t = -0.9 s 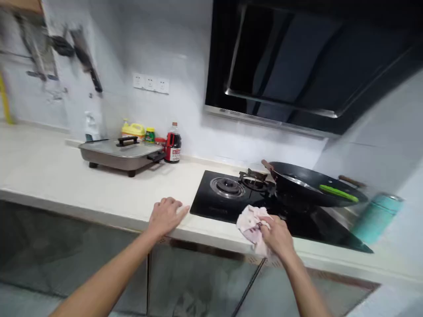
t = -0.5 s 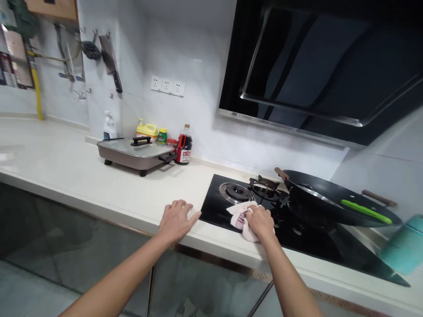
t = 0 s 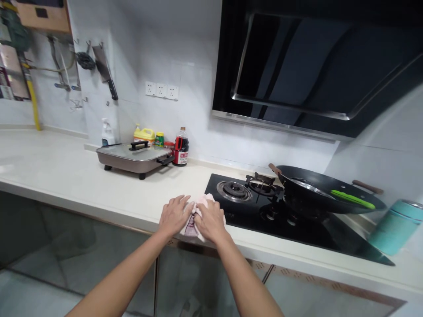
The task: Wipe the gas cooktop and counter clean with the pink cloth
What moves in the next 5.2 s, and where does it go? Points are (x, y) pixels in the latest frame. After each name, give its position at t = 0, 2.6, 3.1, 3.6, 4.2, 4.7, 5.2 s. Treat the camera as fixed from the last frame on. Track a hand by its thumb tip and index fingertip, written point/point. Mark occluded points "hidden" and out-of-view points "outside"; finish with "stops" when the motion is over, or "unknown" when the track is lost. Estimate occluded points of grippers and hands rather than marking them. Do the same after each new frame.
pink cloth: (196, 218) (234, 234) (255, 252) (154, 229) (227, 244) (270, 255) (223, 241)
left hand: (190, 204)/(190, 197) (246, 259)/(235, 243) (250, 266)/(252, 254) (143, 243)/(152, 229) (226, 268)/(226, 250) (270, 285)/(272, 247) (200, 212)/(199, 208)

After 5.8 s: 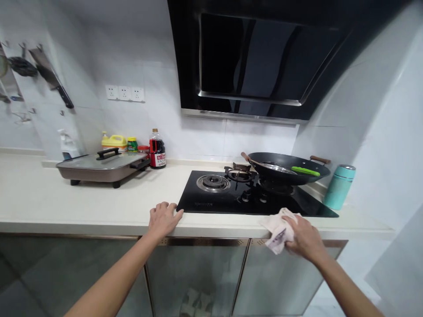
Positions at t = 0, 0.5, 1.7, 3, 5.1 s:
pink cloth: (279, 230) (273, 229) (278, 211) hidden (238, 189)
right hand: (289, 238)/(283, 217) (288, 231)/(277, 222) (272, 203)/(272, 203) unknown

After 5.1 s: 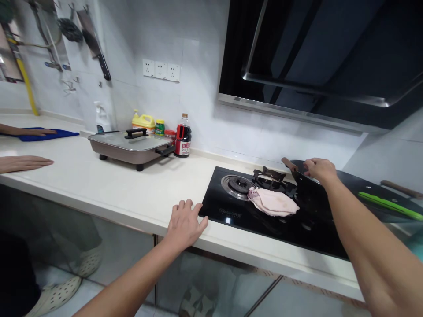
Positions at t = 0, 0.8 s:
right hand: (305, 163)/(302, 166) (313, 145)/(307, 155)

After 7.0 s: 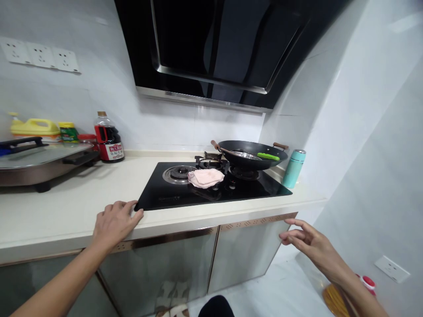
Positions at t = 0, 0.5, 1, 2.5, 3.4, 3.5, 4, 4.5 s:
pink cloth: (206, 178) (206, 178) (206, 178) (188, 193) (185, 207) (184, 207) (246, 189) (230, 179)

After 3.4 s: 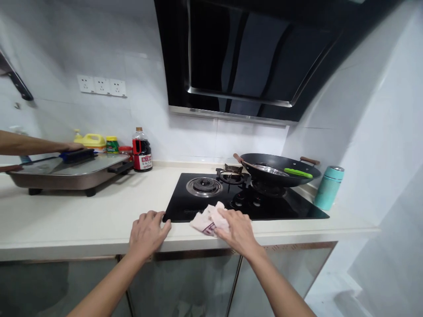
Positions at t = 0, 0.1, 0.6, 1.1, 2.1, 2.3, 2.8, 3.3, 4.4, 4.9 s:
pink cloth: (211, 220) (210, 220) (273, 206) (254, 193) (247, 192) (246, 190) (212, 198) (220, 210) (181, 226) (188, 232)
left hand: (166, 221)/(163, 215) (166, 221)/(163, 215) (166, 221)/(164, 215) (166, 221)/(164, 216) (167, 222)/(165, 217) (167, 221)/(165, 218) (167, 221)/(165, 217) (165, 221)/(164, 218) (164, 215)/(162, 212) (213, 236)/(205, 214)
right hand: (217, 229)/(218, 214) (218, 229)/(217, 216) (281, 203)/(284, 202) (254, 187)/(258, 191) (248, 200)/(244, 196) (241, 197)/(239, 193) (203, 208)/(203, 205) (210, 219)/(211, 211) (167, 243)/(170, 226) (255, 231)/(254, 219)

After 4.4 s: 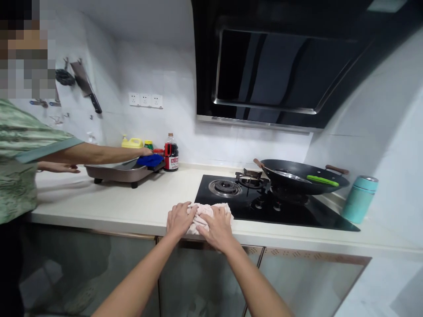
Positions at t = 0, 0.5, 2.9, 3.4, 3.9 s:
pink cloth: (206, 218) (213, 225) (193, 184) (189, 206) (200, 194)
left hand: (194, 207)/(191, 205) (236, 230)/(228, 210) (200, 179)/(196, 177) (195, 209)/(197, 202) (205, 190)/(204, 185)
right hand: (197, 230)/(198, 217) (275, 233)/(274, 222) unknown

